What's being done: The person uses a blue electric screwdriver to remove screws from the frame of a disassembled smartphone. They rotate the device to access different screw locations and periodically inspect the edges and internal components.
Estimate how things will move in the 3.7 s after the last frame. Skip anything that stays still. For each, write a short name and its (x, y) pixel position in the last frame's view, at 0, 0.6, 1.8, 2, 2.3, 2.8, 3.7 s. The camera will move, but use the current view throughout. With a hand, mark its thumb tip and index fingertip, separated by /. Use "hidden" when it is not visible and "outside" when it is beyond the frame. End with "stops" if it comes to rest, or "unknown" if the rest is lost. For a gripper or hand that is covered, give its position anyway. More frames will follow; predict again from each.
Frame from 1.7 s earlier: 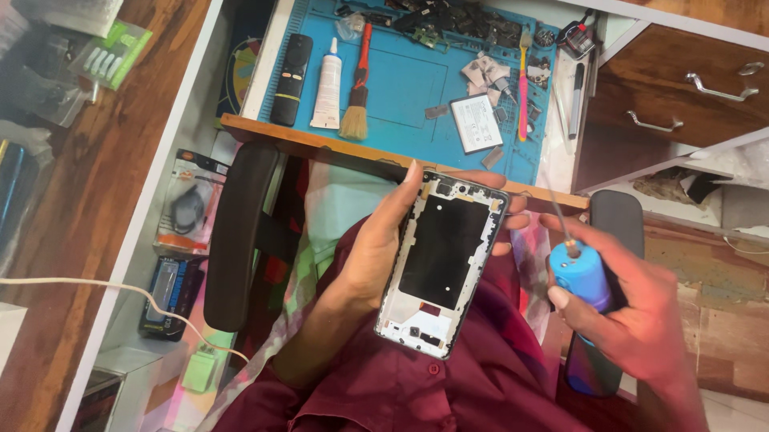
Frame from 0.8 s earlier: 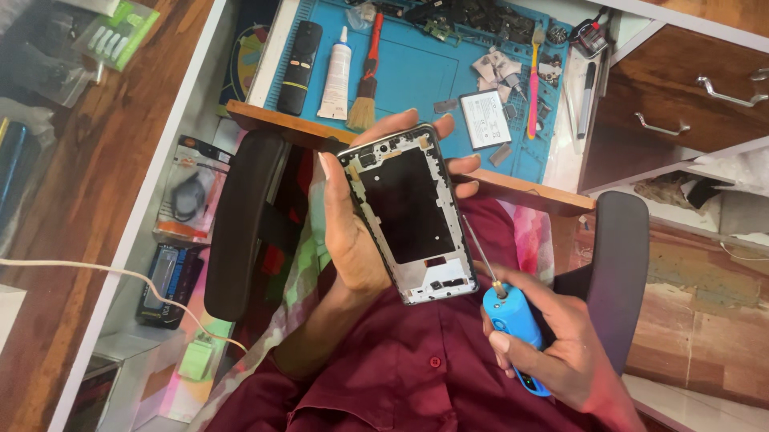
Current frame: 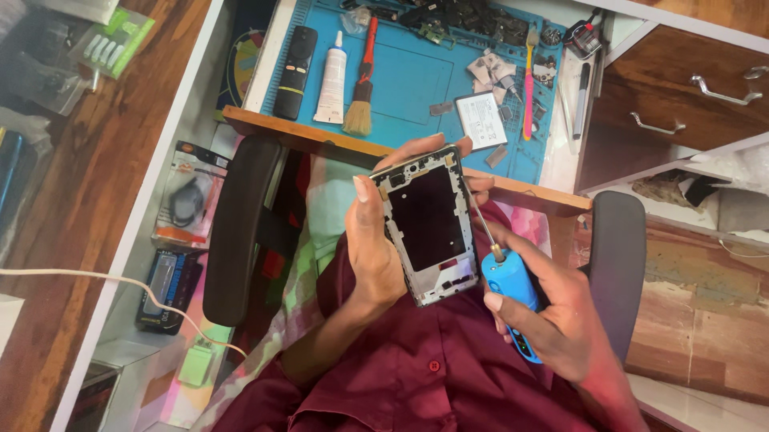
disassembled smartphone frame: (428, 223) (435, 226) (374, 194) (372, 194) (370, 194) (385, 206) (431, 225)
blue electric screwdriver: (513, 300) (509, 299) (493, 353) (492, 353) (488, 350) (470, 331) (477, 300)
left hand: (352, 179)/(433, 144) (371, 200)/(441, 149) (280, 167)/(334, 118) (280, 163)/(336, 120) (284, 162)/(338, 122) (300, 169)/(364, 136) (381, 174)/(443, 175)
right hand: (497, 297)/(490, 233) (490, 296)/(493, 233) (474, 359)/(441, 303) (471, 360)/(436, 302) (467, 358)/(436, 299) (442, 337)/(420, 297) (450, 303)/(433, 280)

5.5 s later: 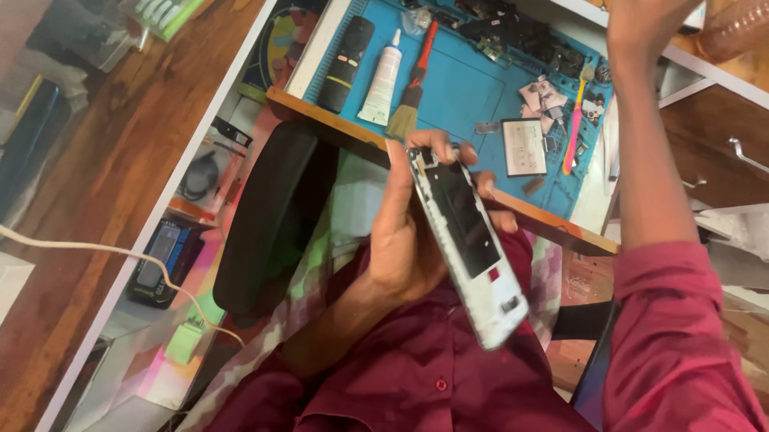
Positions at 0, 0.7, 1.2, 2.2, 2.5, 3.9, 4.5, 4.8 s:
disassembled smartphone frame: (466, 242) (515, 226) (537, 260) (563, 252) (584, 260) (611, 267) (549, 292) (560, 322)
left hand: (389, 147)/(447, 160) (488, 230)/(452, 201) (511, 263)/(484, 237) (528, 256)/(520, 235) (547, 256)/(541, 252) (559, 248)/(547, 245) (533, 256)/(495, 92) (548, 261)/(521, 140)
right hand: outside (578, 248)/(567, 214) (565, 263)/(570, 260) (545, 253)/(626, 259) (592, 248)/(647, 270) (624, 259)/(685, 284) (545, 377)/(610, 317) outside/(634, 329)

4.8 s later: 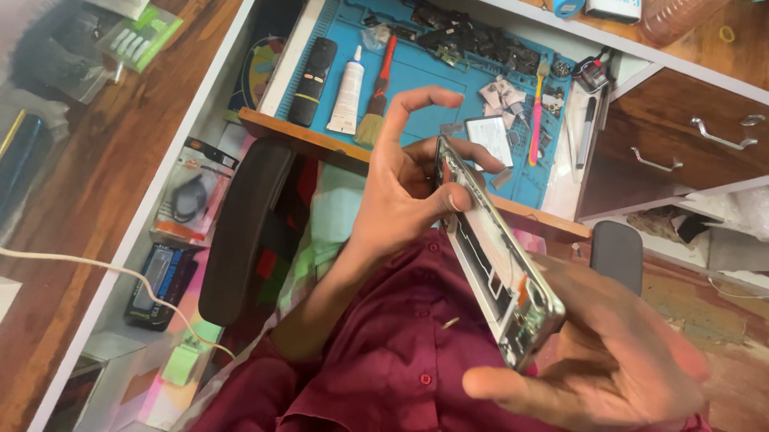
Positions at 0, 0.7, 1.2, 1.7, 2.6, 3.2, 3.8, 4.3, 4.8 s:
disassembled smartphone frame: (490, 252) (508, 261) (491, 244) (488, 221) (530, 235) (499, 194) (520, 225) (508, 160) (503, 161)
left hand: (472, 198)/(449, 107) (481, 198)/(476, 138) (456, 180)/(427, 158) (449, 219)/(428, 194) (497, 236)/(462, 231) (484, 200)/(427, 131) (511, 236)/(483, 219) (494, 165)/(477, 138) (487, 159)/(479, 146)
right hand: (469, 360)/(546, 243) (502, 402)/(510, 255) (492, 325)/(528, 210) (516, 253)/(531, 215) (559, 253)/(607, 235) (539, 230)/(578, 194) (554, 230)/(594, 229) (519, 163)/(554, 122) (515, 160)/(541, 158)

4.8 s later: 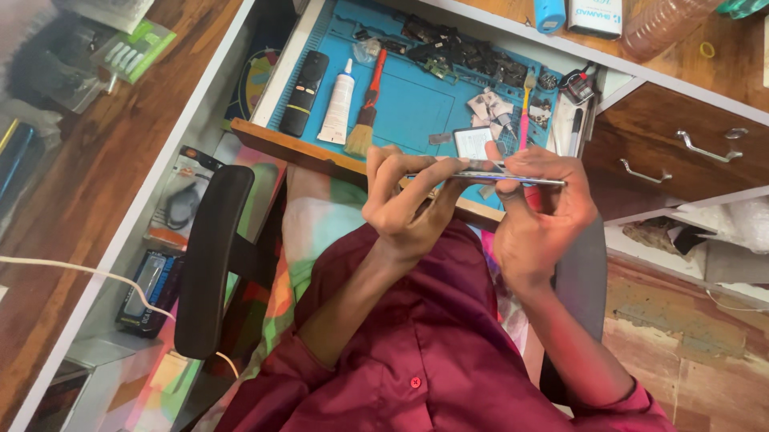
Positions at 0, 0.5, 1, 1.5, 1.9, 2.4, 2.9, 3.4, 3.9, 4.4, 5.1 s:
disassembled smartphone frame: (483, 175) (479, 175) (478, 172) (490, 150) (482, 168) (503, 186) (492, 174) (488, 188) (490, 192) (492, 191) (497, 199)
left hand: (468, 172)/(458, 160) (464, 172)/(454, 161) (465, 172)/(431, 130) (444, 174)/(395, 104) (428, 162)/(431, 146) (450, 181)/(454, 168) (470, 171)/(445, 162) (455, 183)/(440, 178) (458, 186)/(441, 182) (455, 183)/(439, 169) (473, 196)/(441, 189)
right hand: (494, 174)/(519, 173) (489, 173)/(515, 170) (490, 173)/(513, 165) (519, 166)/(535, 170) (493, 184)/(558, 147) (497, 184)/(554, 189) (484, 178)/(540, 161) (482, 187)/(531, 183) (486, 189)/(536, 186) (489, 191)/(544, 191) (522, 203)/(542, 198)

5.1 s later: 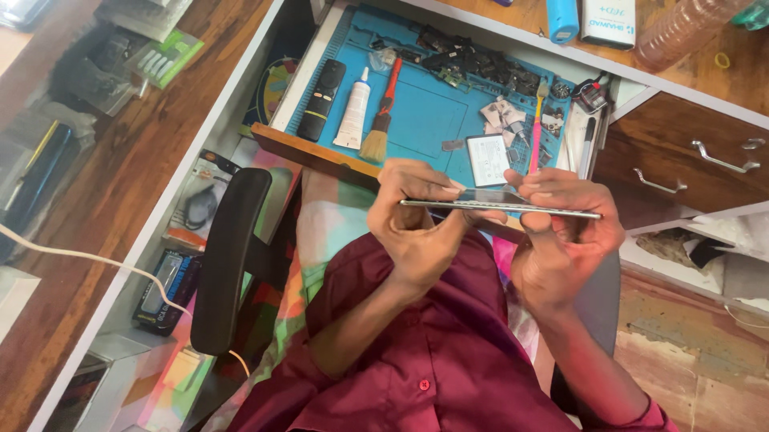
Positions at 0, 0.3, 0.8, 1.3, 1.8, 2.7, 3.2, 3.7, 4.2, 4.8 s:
disassembled smartphone frame: (500, 203) (504, 203) (478, 194) (470, 259) (493, 256) (484, 256) (505, 233) (517, 178) (460, 113) (460, 108)
left hand: (477, 200)/(446, 192) (489, 202)/(452, 194) (460, 183)/(410, 139) (460, 210)/(407, 115) (469, 200)/(403, 152) (465, 205)/(403, 200) (476, 229)/(443, 209) (489, 172)/(460, 164) (452, 103)/(421, 101) (457, 99)/(422, 95)
right hand: (524, 206)/(543, 202) (526, 205)/(554, 206) (508, 229)/(555, 177) (423, 397)/(473, 251) (479, 378)/(530, 261) (473, 398)/(511, 258) (501, 248)/(546, 237) (521, 172)/(576, 181) (462, 105)/(504, 110) (466, 98)/(505, 108)

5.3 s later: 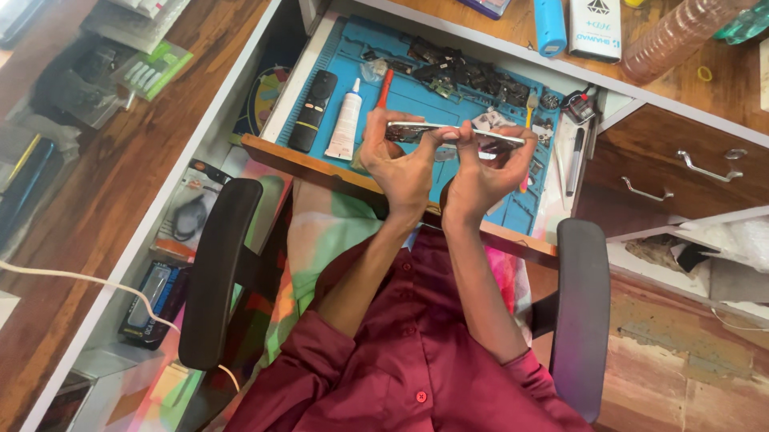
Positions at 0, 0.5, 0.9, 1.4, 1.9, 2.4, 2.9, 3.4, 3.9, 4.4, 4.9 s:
disassembled smartphone frame: (455, 134) (456, 126) (430, 178) (494, 236) (505, 236) (495, 229) (489, 219) (377, 210) (397, 169) (412, 174) (440, 159)
left hand: (450, 125)/(416, 122) (446, 116)/(411, 102) (420, 142)/(393, 58) (485, 173)/(421, 130) (481, 167)/(423, 161) (475, 158)/(425, 170) (462, 148)/(421, 159) (410, 125)/(426, 156) (441, 136)/(472, 163) (448, 148)/(504, 186) (417, 161)/(341, 83)
right hand: (460, 124)/(497, 134) (455, 132)/(505, 124) (436, 286)/(482, 201) (464, 364)/(515, 233) (484, 356)/(525, 233) (515, 350)/(567, 268) (506, 320)/(557, 254) (501, 287)/(522, 222) (542, 192)/(520, 179) (539, 204)/(525, 205) (568, 183)/(552, 182)

